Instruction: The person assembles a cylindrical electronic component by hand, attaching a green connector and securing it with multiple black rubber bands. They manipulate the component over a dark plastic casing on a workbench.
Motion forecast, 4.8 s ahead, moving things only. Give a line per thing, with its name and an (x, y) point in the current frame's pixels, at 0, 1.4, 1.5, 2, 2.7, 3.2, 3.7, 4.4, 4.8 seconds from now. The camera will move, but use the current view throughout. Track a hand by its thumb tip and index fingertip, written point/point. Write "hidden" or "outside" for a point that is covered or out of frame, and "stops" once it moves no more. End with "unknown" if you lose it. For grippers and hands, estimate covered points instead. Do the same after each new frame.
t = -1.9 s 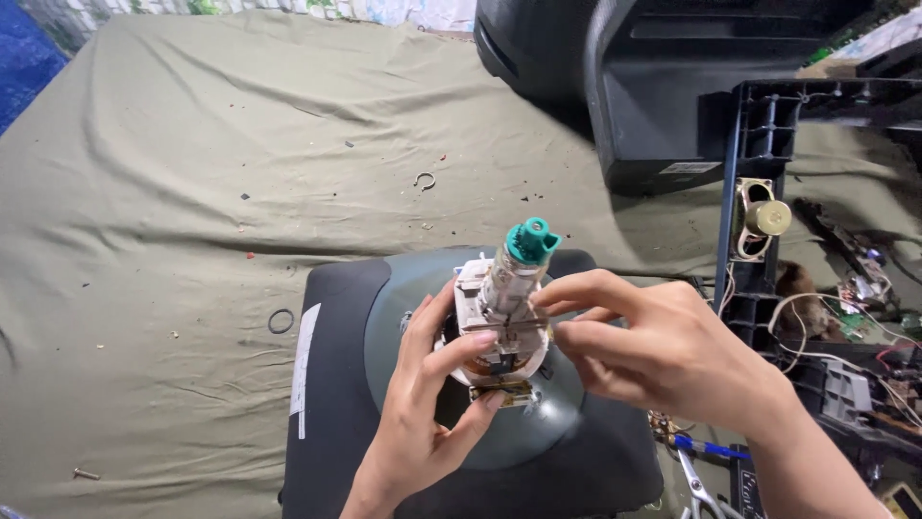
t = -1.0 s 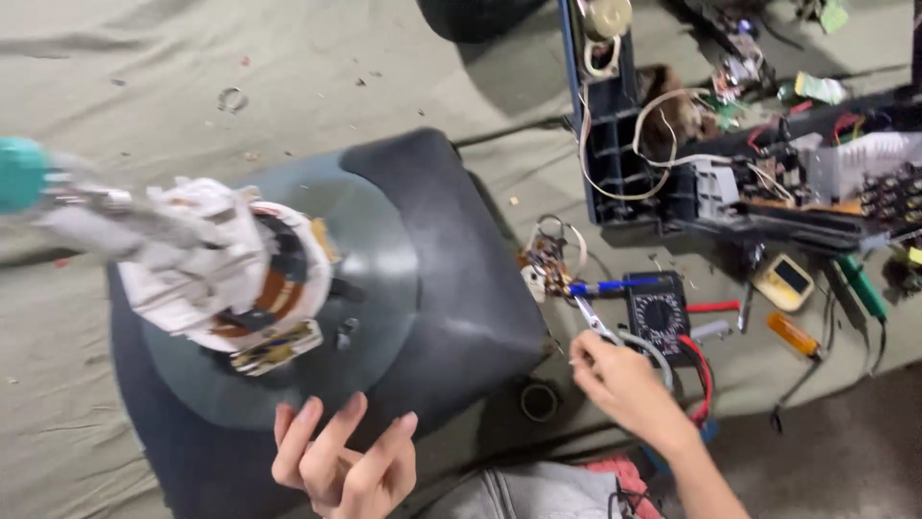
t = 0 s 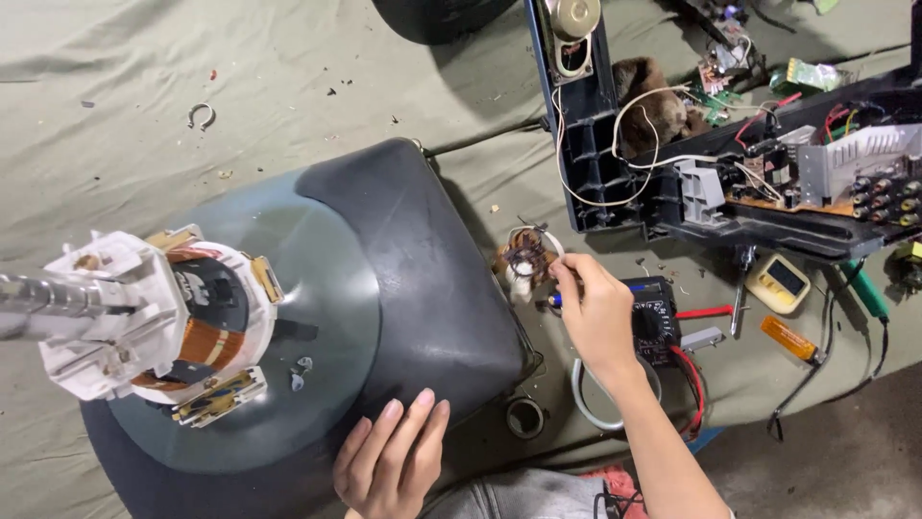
small brown circuit board with white socket: (527, 259) (518, 254) (518, 254) (531, 281) stops
black tabbed magnet ring: hidden hidden hidden (535, 274) (340, 474) (277, 507) outside outside outside
left hand: (439, 410)/(446, 409) (435, 402)/(447, 402) (435, 402)/(447, 402) (431, 440)/(442, 428) (363, 489)/(309, 445) outside/(249, 488) (244, 518)/(248, 461) outside unknown
right hand: (559, 269)/(556, 269) (544, 245)/(531, 234) (552, 251)/(536, 245) (553, 272)/(542, 264) (357, 479)/(361, 462) (313, 515)/(340, 500) outside outside (59, 445)/(84, 386)

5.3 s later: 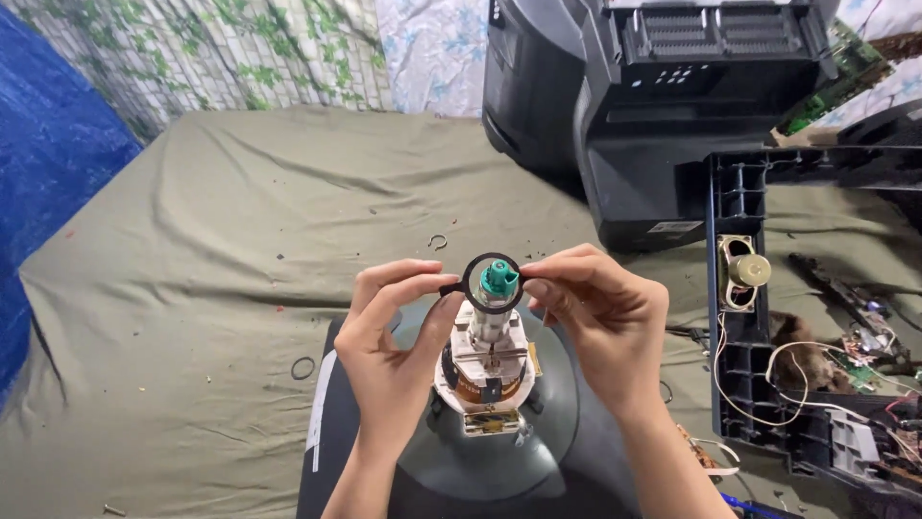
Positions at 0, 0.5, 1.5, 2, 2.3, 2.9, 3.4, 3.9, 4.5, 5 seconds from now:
black tabbed magnet ring: (493, 283) (485, 324) (486, 334) (485, 335) (485, 335) (489, 336) (497, 334) (494, 334) (485, 337) (484, 332)
left hand: (456, 295)/(450, 283) (453, 325)/(449, 322) (454, 332)/(444, 338) (454, 336)/(442, 342) (455, 331)/(443, 339) (463, 321)/(471, 313) (476, 309)/(486, 303) (478, 303)/(479, 319) (464, 304)/(454, 274) (436, 302)/(454, 270)
right hand: (533, 286)/(528, 273) (518, 327)/(515, 318) (518, 346)/(518, 328) (517, 335)/(513, 328) (515, 333)/(523, 341) (517, 331)/(525, 333) (524, 328)/(533, 334) (518, 330)/(521, 332) (504, 350)/(511, 336) (496, 348)/(504, 320)

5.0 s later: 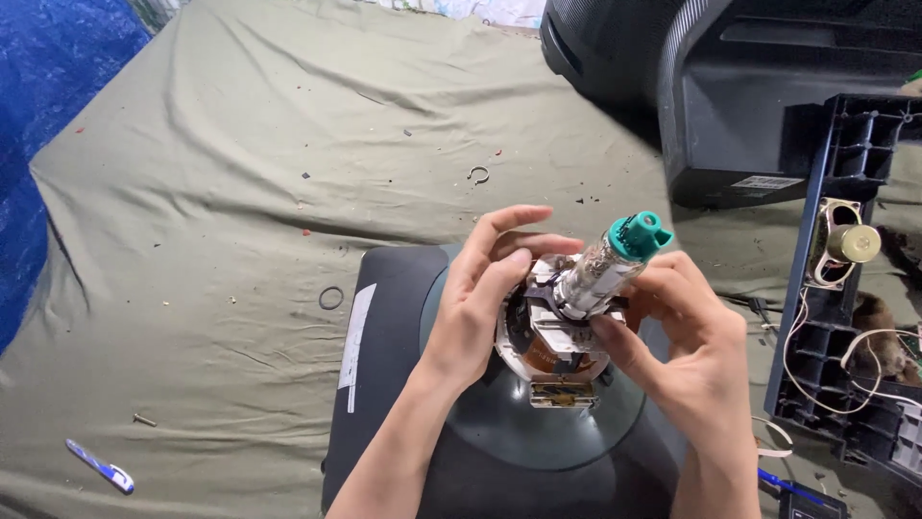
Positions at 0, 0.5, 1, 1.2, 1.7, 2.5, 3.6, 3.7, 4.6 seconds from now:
black tabbed magnet ring: (576, 298) (574, 303) (577, 305) (579, 301) (584, 302) (595, 305) (581, 308) stops
left hand: (524, 256)/(546, 216) (520, 262)/(535, 228) (549, 282)/(550, 233) (552, 279)/(549, 241) (566, 327)/(565, 259) (562, 290)/(575, 229) (617, 348)/(562, 255) (603, 381)/(533, 313) (564, 490)/(569, 486)
right hand: (594, 321)/(603, 286) (588, 326)/(576, 276) (596, 327)/(576, 275) (608, 320)/(571, 267) (593, 324)/(572, 265) (653, 288)/(589, 258) (742, 348)/(724, 333) (760, 375)/(742, 365) (767, 435)/(764, 419)

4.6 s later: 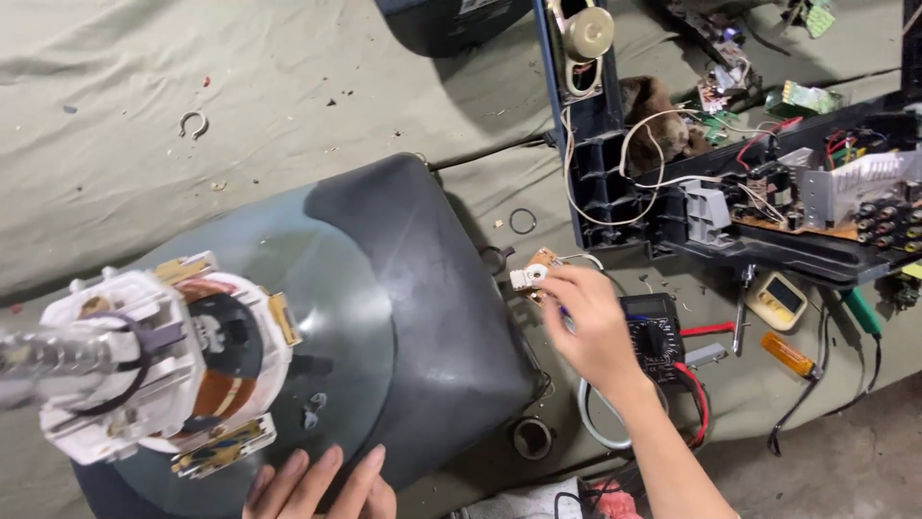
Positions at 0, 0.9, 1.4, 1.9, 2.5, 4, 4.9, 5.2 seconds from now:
black tabbed magnet ring: (493, 259) (495, 303) outside outside hidden outside outside outside
left hand: (363, 470)/(372, 459) (348, 484)/(364, 472) outside/(308, 511) outside unknown
right hand: (548, 295)/(538, 283) (502, 306)/(507, 307) outside outside outside (81, 441)/(35, 436) (62, 475)/outside (97, 445)/(28, 430)

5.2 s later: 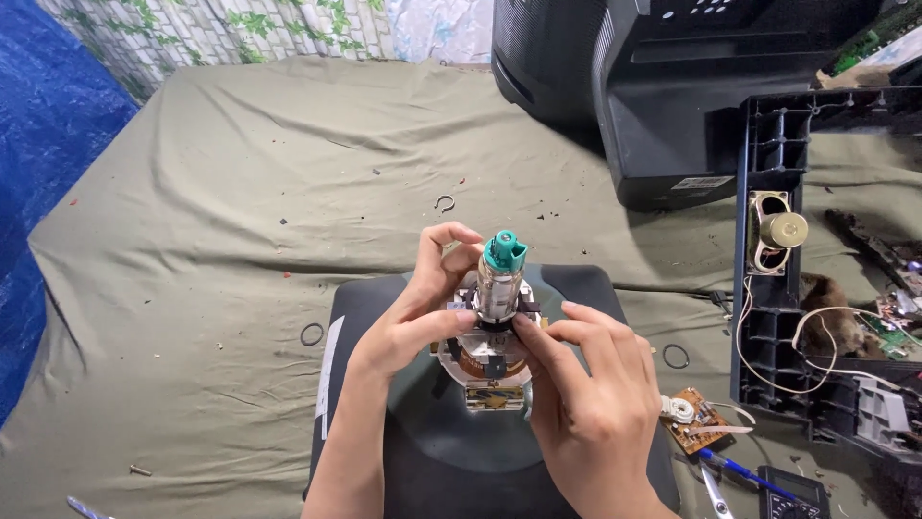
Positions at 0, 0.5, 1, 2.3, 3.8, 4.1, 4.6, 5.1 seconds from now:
left hand: (471, 314)/(476, 249) (475, 317)/(480, 248) (468, 306)/(482, 255) (471, 277)/(472, 261) (471, 278)/(481, 271) (468, 277)/(486, 265) (485, 319)/(503, 275) (489, 326)/(509, 280)
right hand: (538, 340)/(524, 318) (546, 321)/(533, 302) (542, 313)/(529, 295) (526, 353)/(520, 330) (486, 376)/(489, 340) (497, 394)/(507, 347) (619, 436)/(629, 397) (708, 485)/(713, 462)

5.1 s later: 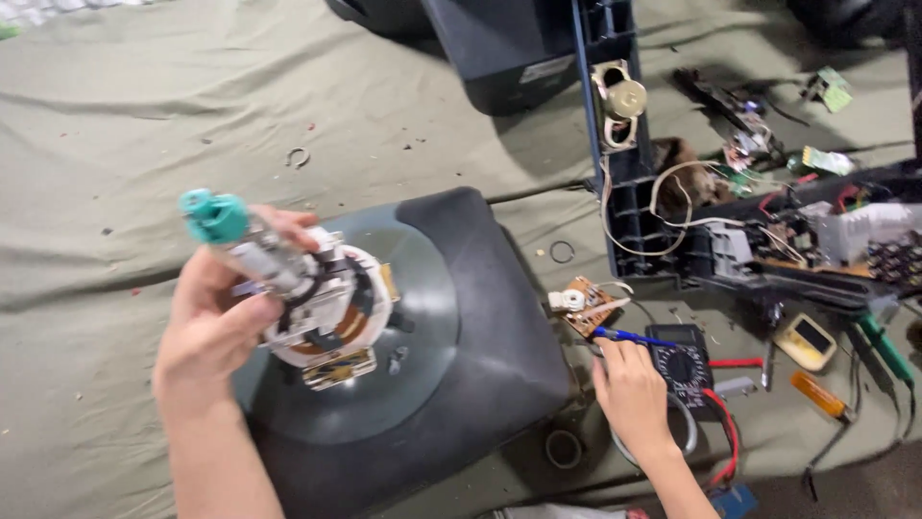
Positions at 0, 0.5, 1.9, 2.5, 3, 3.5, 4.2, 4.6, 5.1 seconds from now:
black tabbed magnet ring: (298, 281) (304, 277) (303, 276) (254, 297) (242, 302) hidden hidden hidden hidden
black tabbed magnet ring: hidden hidden (588, 330) (389, 272) (202, 230) (256, 287) (261, 287) (246, 288) (237, 294)
left hand: (274, 304)/(287, 243) (277, 298)/(281, 236) (281, 303)/(280, 245) (166, 288)/(221, 226) (183, 299)/(187, 213) (229, 296)/(220, 247) (215, 290)/(220, 266) (202, 298)/(227, 244) (181, 314)/(219, 260)
right hand: (598, 362)/(598, 341) (583, 264)/(577, 249) (606, 335)/(602, 332) (425, 252)/(432, 256) (220, 200)/(224, 178) (269, 244)/(263, 231) (286, 253)/(292, 260) (264, 273)/(273, 260) (251, 297)/(273, 270)

